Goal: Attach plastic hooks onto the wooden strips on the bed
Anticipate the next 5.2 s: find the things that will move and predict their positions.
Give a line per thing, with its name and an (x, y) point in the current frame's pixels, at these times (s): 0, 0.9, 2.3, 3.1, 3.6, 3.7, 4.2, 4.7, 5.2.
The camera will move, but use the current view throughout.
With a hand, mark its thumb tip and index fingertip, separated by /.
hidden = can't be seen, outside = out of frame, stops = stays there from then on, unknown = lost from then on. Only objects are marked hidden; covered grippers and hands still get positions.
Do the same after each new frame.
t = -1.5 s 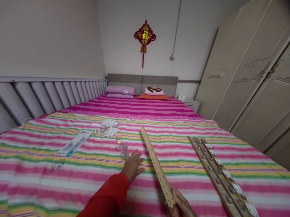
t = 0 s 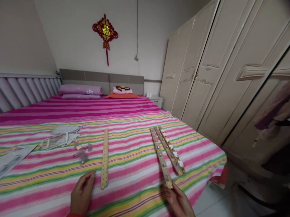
wooden strip: (160, 156) (99, 148) hidden hidden (113, 158) (111, 159) (113, 157) stops
wooden strip: (167, 150) (167, 150) (167, 150) (167, 150) (167, 150) (167, 150) (167, 150) (167, 150) (162, 156)
left hand: (94, 174)/(94, 172) (100, 156)/(100, 154) unknown
right hand: (172, 182)/(168, 181) (95, 175)/(96, 172) unknown

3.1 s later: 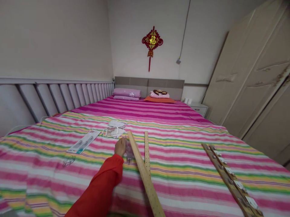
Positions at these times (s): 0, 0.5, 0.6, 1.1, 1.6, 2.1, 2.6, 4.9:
wooden strip: (223, 175) (223, 175) (223, 175) (223, 175) (232, 185) (225, 192) (172, 162) (164, 167)
left hand: (124, 137)/(127, 142) (140, 150)/(140, 145) (149, 158)/(149, 151) (157, 173)/(158, 163) (157, 172)/(157, 162) (158, 173)/(157, 165) (170, 176)/(166, 168) (132, 143)/(132, 141)

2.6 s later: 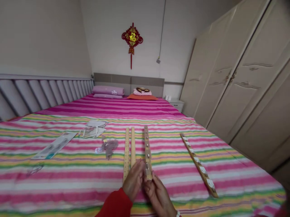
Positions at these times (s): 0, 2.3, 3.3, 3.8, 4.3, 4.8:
wooden strip: (148, 152) (141, 157) stops
wooden strip: (198, 163) (198, 163) (198, 163) (197, 160) (193, 161) (141, 147)
left hand: (142, 162)/(142, 157) (111, 140)/(111, 138) (141, 168)/(143, 158) (141, 168)/(143, 159) (141, 167)/(143, 159) (144, 162)/(136, 149)
right hand: (152, 173)/(150, 171) (147, 179)/(142, 180) (145, 173)/(141, 169) (221, 189)/(213, 192) (207, 185)/(208, 192) (151, 165)/(150, 171)

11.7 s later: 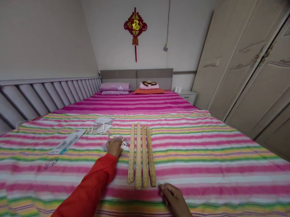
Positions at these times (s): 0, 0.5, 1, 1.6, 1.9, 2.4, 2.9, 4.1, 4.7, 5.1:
white plastic hook: hidden hidden hidden hidden hidden (116, 145) (126, 153) (152, 177) stops
left hand: (120, 148)/(122, 145) (121, 148)/(122, 148) (117, 144)/(118, 145) (118, 147)/(120, 148) (119, 148)/(120, 148) (116, 144)/(114, 145) (126, 154)/(123, 152) (152, 179)/(149, 175) (155, 183)/(151, 174) (156, 184)/(154, 175)
right hand: (161, 184)/(162, 197) (160, 186)/(163, 199) (158, 185)/(161, 198) (159, 186)/(162, 199) (157, 187)/(159, 200) (157, 187)/(159, 200) (155, 182)/(155, 193) (156, 177)/(155, 173) (154, 179)/(155, 179) (156, 179)/(156, 178)

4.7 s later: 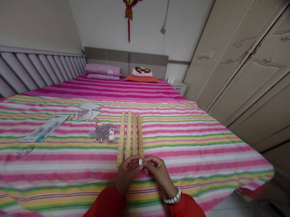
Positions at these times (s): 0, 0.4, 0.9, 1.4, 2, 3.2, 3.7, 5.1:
left hand: (143, 166)/(139, 158) (144, 166)/(142, 159) (143, 161)/(143, 161) (143, 157)/(139, 151) (141, 155)/(142, 154) (134, 161)/(143, 153) (135, 164)/(144, 155) (111, 131)/(114, 129)
right hand: (143, 162)/(143, 162) (145, 163)/(144, 162) (143, 161)/(143, 155) (144, 158)/(143, 160) (143, 155)/(145, 158) (147, 155)/(147, 163) (139, 165)/(145, 163) (150, 165)/(149, 167)

